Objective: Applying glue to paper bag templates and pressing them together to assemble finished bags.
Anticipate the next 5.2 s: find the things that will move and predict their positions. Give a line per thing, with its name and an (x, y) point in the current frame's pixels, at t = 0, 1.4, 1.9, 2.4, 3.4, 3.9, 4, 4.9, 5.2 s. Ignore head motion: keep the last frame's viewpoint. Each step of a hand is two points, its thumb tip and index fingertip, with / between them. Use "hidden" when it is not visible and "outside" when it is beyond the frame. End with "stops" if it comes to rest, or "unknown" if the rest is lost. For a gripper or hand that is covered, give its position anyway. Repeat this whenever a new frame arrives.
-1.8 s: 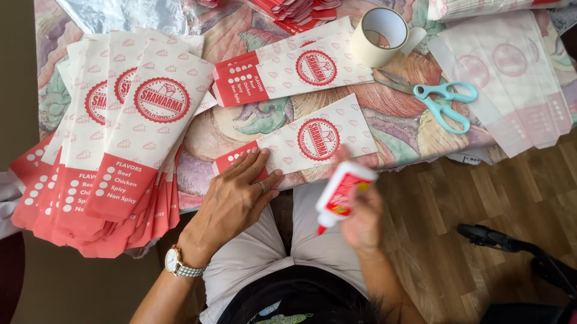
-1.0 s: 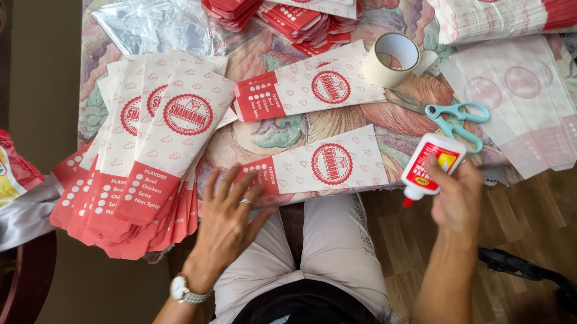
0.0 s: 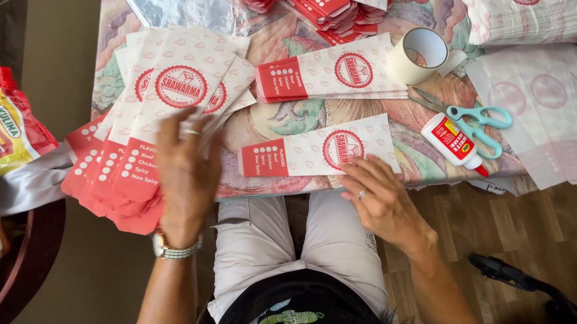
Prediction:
white glue bottle: (453, 141) (458, 165) (368, 167) (284, 164) (422, 197) (442, 184) (459, 167) (459, 137) (459, 137)
red and white shawarma paper bag: (320, 151) (336, 145) (329, 147) (328, 145) (325, 151) (326, 151) (323, 152) (172, 100) (180, 100)
red and white shawarma paper bag: (330, 72) (330, 72) (330, 72) (330, 72) (330, 72) (330, 72) (330, 72) (322, 97) (327, 148)
left hand: (220, 129)/(213, 116) (297, 135)/(291, 137) (294, 137)/(293, 137) (294, 136)/(294, 140) (301, 190)/(309, 166) (305, 192)/(311, 166) (305, 192)/(308, 170) (153, 118)/(138, 102) (275, 153)/(281, 150)
right hand: (342, 190)/(339, 179) (445, 173)/(480, 165) (358, 174)/(386, 161) (277, 175)/(299, 157) (433, 198)/(437, 169) (445, 178)/(451, 160) (451, 168)/(472, 153) (362, 109)/(353, 107) (363, 168)/(355, 167)

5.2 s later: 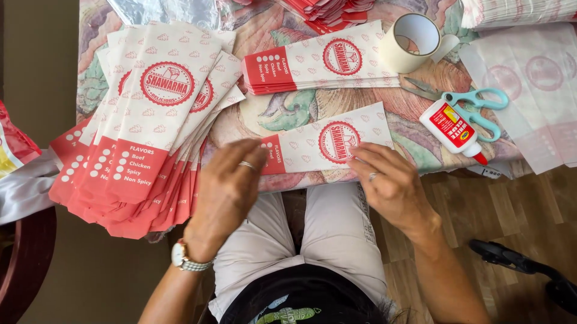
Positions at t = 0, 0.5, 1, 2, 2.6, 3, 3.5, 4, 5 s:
white glue bottle: (452, 128) (452, 128) (452, 128) (452, 128) (452, 128) (452, 128) (452, 128) (456, 124) (432, 158)
left hand: (263, 155)/(269, 152) (290, 170)/(292, 168) (289, 168)/(296, 167) (308, 161)/(296, 169) (308, 166)/(307, 125) (306, 166)/(303, 125) (227, 173)/(234, 137) (300, 171)/(299, 157) (291, 140)/(280, 144)
right hand: (356, 164)/(348, 163) (382, 161)/(377, 162) (380, 161)/(377, 163) (330, 166)/(326, 152) (385, 118)/(381, 110) (350, 159)/(360, 119) (351, 159)/(366, 115) (442, 139)/(466, 116) (422, 161)/(458, 153)

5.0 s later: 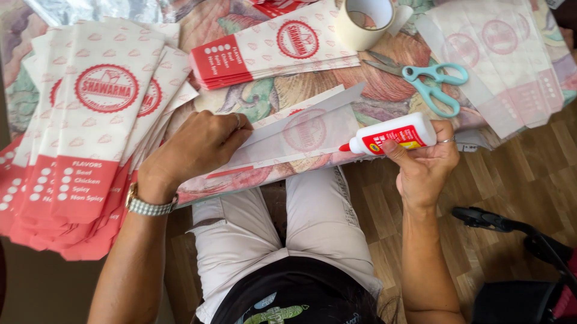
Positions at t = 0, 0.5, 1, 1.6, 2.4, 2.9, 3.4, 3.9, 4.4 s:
white glue bottle: (392, 138) (278, 160) (337, 150) (331, 191) (412, 109) stops
red and white shawarma paper bag: (285, 137) (284, 133) (277, 142) (281, 143) (267, 153) (80, 129) (89, 121) stops
red and white shawarma paper bag: (275, 47) (275, 47) (275, 47) (275, 47) (275, 47) (263, 55) (267, 143) stops
left hand: (248, 137)/(239, 142) (245, 135)/(239, 138) (244, 167)/(245, 147) (258, 191)/(267, 168) (245, 189)/(252, 179) (37, 167)/(22, 158) (206, 169)/(215, 166) (231, 168)/(238, 164) (231, 167)/(236, 166)
right hand: (384, 142)/(417, 130) (271, 170)/(298, 149) (352, 156)/(366, 129) (344, 190)/(346, 156) (402, 112)/(428, 91) (302, 78)/(287, 55) (303, 165)/(294, 163) (332, 153)/(328, 156) (332, 154)/(329, 157)

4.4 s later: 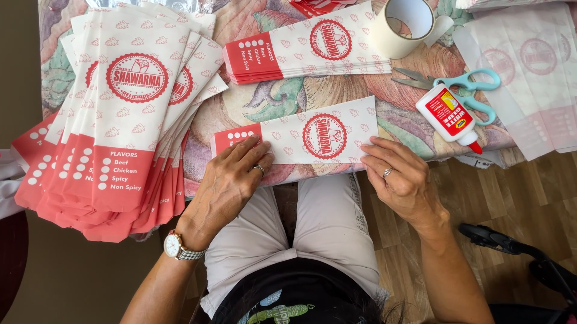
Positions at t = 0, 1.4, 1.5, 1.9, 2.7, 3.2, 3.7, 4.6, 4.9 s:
white glue bottle: (448, 115) (448, 115) (448, 115) (448, 115) (515, 119) (445, 139) (366, 149) (384, 138) (439, 157)
left hand: (265, 161)/(269, 161) (298, 154)/(297, 116) (296, 153)/(296, 116) (249, 161)/(245, 129) (288, 164)/(291, 147) (274, 134)/(269, 134) (273, 129)/(269, 132) (270, 133)/(267, 134) (274, 145)/(267, 146)
right hand: (367, 157)/(363, 159) (379, 112)/(379, 106) (381, 118)/(380, 103) (346, 162)/(361, 113) (489, 129)/(534, 111) (436, 146)/(469, 133) (356, 156)/(383, 142) (392, 146)/(406, 128) (456, 163)/(453, 143)

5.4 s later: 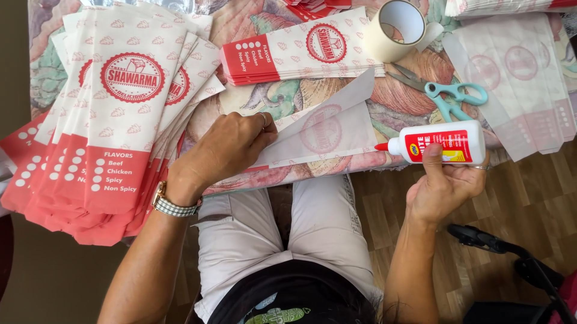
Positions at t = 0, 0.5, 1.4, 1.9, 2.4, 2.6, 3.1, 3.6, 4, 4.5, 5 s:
white glue bottle: (436, 145) (387, 146) (308, 195) (368, 184) (422, 133) (427, 109) (431, 115) (431, 115) (431, 115) (429, 119) (451, 139)
red and white shawarma paper bag: (301, 135) (301, 136) (299, 141) (296, 140) (288, 152) (289, 139) (134, 104) (150, 108) stops
red and white shawarma paper bag: (303, 49) (303, 49) (303, 49) (303, 49) (303, 49) (303, 49) (293, 64) (291, 134) (291, 134) (292, 135) (297, 133)
left hand: (270, 136)/(263, 138) (269, 137)/(262, 140) (285, 190)/(290, 168) (280, 182)/(289, 164) (270, 193)/(277, 174) (247, 183)/(254, 173) (95, 131)/(89, 128) (275, 158)/(270, 155) (275, 162)/(271, 158) (265, 158)/(262, 155) (254, 137)/(250, 137)
right hand: (434, 147)/(457, 144) (380, 150)/(410, 139) (314, 200)/(312, 160) (377, 184)/(378, 151) (411, 135)/(432, 111) (428, 115)/(441, 87) (335, 72)/(321, 75) (355, 149)/(347, 148) (362, 146)/(358, 146) (417, 139)/(442, 110) (450, 144)/(473, 132)

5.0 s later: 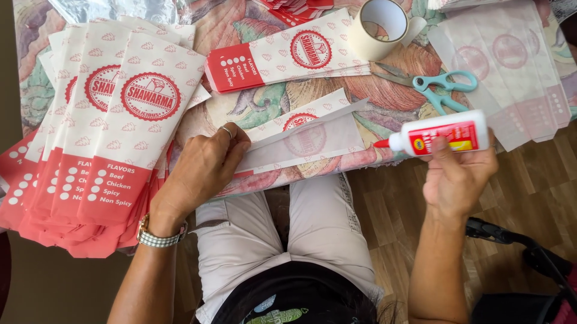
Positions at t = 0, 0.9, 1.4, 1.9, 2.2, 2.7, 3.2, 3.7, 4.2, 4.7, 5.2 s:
white glue bottle: (439, 137) (335, 155) (254, 172) (355, 149) (376, 163) (310, 193) (355, 181) (430, 134) (426, 114) stops
red and white shawarma paper bag: (287, 139) (282, 142) (271, 142) (272, 145) (271, 151) (276, 147) (281, 146) (284, 156) (163, 114) (98, 116) (102, 115)
red and white shawarma paper bag: (288, 55) (288, 55) (288, 55) (288, 55) (288, 55) (288, 55) (288, 55) (288, 55) (289, 57) (284, 120) (287, 139)
left hand: (242, 146)/(238, 146) (235, 143)/(238, 143) (230, 138)/(237, 141) (236, 151)/(233, 151) (243, 194)/(260, 171) (250, 190)/(264, 177) (243, 191)/(259, 173) (275, 193)/(262, 167) (129, 138)/(121, 131) (125, 120)/(113, 109) (273, 166)/(266, 161)
right hand: (439, 142)/(461, 128) (328, 161)/(353, 149) (251, 181)/(272, 160) (368, 152)/(376, 136) (397, 164)/(393, 137) (320, 190)/(318, 157) (367, 176)/(363, 148) (423, 131)/(440, 113) (340, 78)/(335, 67) (322, 125)/(307, 130) (355, 149)/(349, 149)

